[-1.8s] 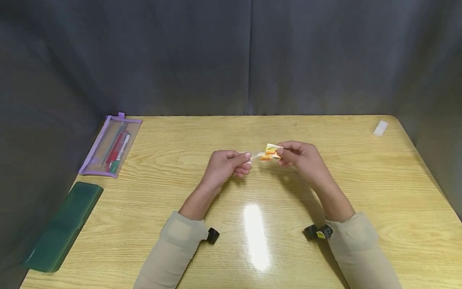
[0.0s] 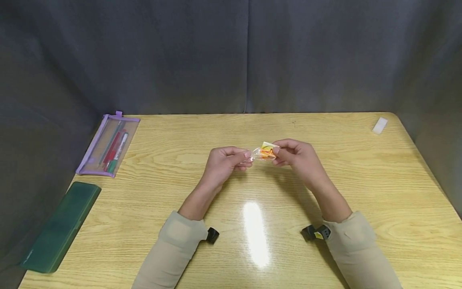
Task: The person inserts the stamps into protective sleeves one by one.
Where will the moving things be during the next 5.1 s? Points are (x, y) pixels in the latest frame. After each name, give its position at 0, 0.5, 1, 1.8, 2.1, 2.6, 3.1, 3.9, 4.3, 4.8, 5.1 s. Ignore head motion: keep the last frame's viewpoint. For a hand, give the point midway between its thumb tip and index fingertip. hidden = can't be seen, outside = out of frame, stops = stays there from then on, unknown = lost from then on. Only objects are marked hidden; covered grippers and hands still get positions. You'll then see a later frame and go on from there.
yellow and orange stamp: (269, 151) (269, 150) (269, 151) (267, 157) (266, 157) (266, 159) (266, 158) (263, 156) stops
right hand: (270, 148) (271, 147) (270, 148) (268, 156) (268, 156) (268, 158) (266, 157) stops

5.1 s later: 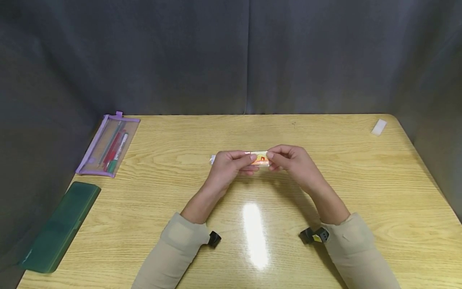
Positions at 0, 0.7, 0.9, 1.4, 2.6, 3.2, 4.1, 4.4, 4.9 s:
yellow and orange stamp: (261, 158) (260, 159) (260, 159) (261, 159) (262, 160) (264, 159) (278, 155) (284, 152) (289, 153)
clear plastic stamp sleeve: (258, 159) (257, 160) (258, 161) (258, 161) (263, 160) (265, 159) (278, 156) (284, 153) (290, 154)
left hand: (256, 156) (257, 158) (257, 158) (258, 159) (256, 157) (256, 157) (269, 154) (275, 150) (279, 152)
right hand: (265, 155) (265, 158) (264, 158) (265, 158) (267, 156) (270, 153) (282, 149) (290, 149) (294, 149)

